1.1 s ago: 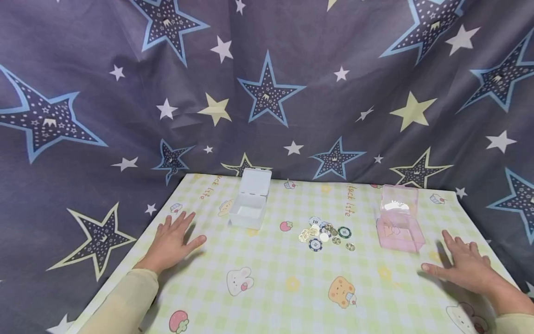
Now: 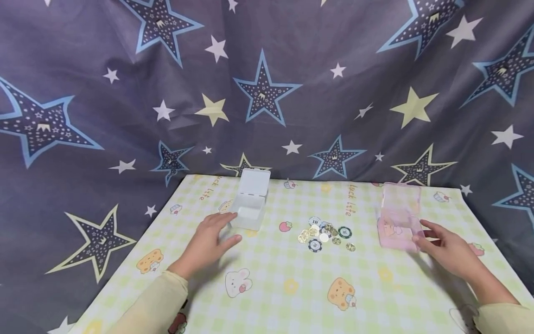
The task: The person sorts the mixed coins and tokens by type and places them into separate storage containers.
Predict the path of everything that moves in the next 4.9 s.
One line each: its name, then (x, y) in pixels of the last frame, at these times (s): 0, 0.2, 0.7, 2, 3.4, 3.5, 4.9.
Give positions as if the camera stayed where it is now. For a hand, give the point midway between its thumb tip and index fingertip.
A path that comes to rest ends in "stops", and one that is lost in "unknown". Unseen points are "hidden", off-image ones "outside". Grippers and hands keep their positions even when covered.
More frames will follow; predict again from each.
black and white poker chip: (315, 245) (315, 245) (315, 245) (315, 245) (317, 247) (317, 248) (336, 241)
left hand: (233, 225) (258, 230) (302, 242) (309, 245) (312, 247) (313, 247) (329, 237)
right hand: (408, 228) (404, 228) (398, 227) stops

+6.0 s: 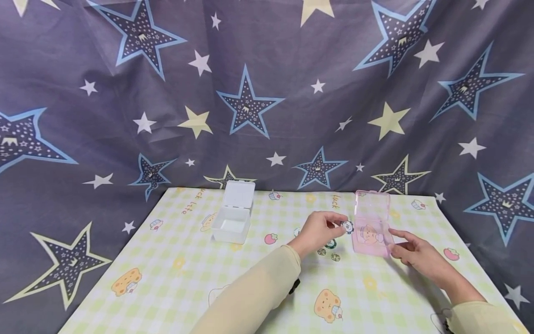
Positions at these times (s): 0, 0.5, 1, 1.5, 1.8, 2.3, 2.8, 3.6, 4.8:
black and white poker chip: (348, 226) (356, 226) (357, 227) (358, 230) (361, 231) (369, 239) (367, 237) (368, 245) (368, 245)
left hand: (339, 224) (347, 224) (348, 225) (349, 226) (351, 230) (359, 236) (359, 237) (352, 235) (323, 242)

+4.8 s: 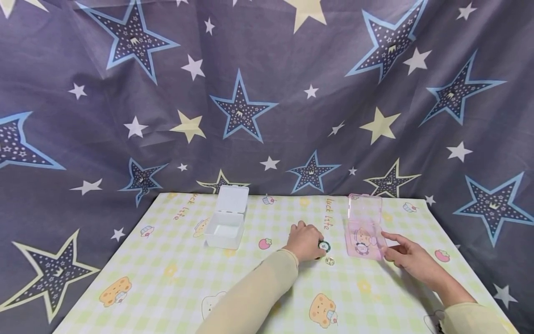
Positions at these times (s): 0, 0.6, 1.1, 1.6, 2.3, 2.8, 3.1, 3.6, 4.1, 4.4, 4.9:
green poker chip: (325, 246) (326, 246) (327, 246) (328, 246) (329, 249) (329, 242) (340, 228) (351, 233) (349, 236) (348, 236) (353, 238)
left hand: (317, 246) (318, 245) (320, 244) (319, 241) (322, 245) (321, 238) (331, 226) (341, 230) (340, 232) (339, 232) (345, 237)

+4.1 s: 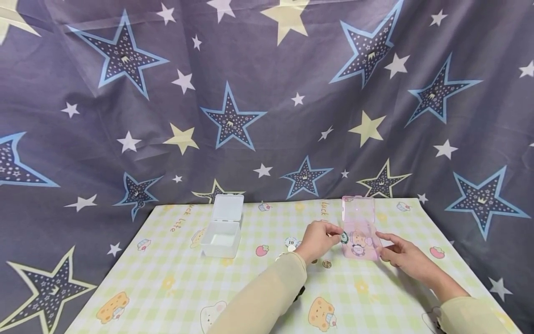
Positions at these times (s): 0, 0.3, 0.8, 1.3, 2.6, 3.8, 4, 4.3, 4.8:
green poker chip: (344, 238) (343, 237) (348, 239) (350, 242) (351, 249) stops
left hand: (334, 234) (333, 234) (339, 239) (344, 242) (289, 233) (284, 238) stops

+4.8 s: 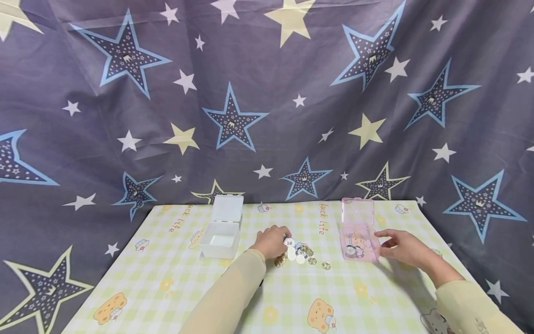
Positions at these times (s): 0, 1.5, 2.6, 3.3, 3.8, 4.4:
light blue 10 poker chip: (290, 242) (293, 237) (334, 239) (342, 241) (350, 243) (350, 243)
left hand: (281, 242) (286, 234) (324, 236) (333, 238) (330, 228) (308, 226)

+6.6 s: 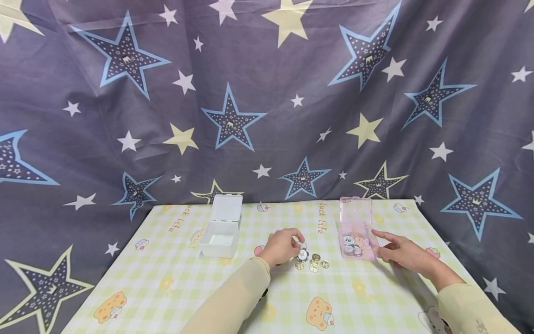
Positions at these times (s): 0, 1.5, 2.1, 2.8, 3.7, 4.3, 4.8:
dark blue poker chip: (303, 254) (328, 236) (335, 237) (338, 237) (337, 236) (342, 236) (350, 247)
left hand: (295, 246) (317, 229) (324, 232) (326, 232) (326, 232) (329, 231) (324, 228)

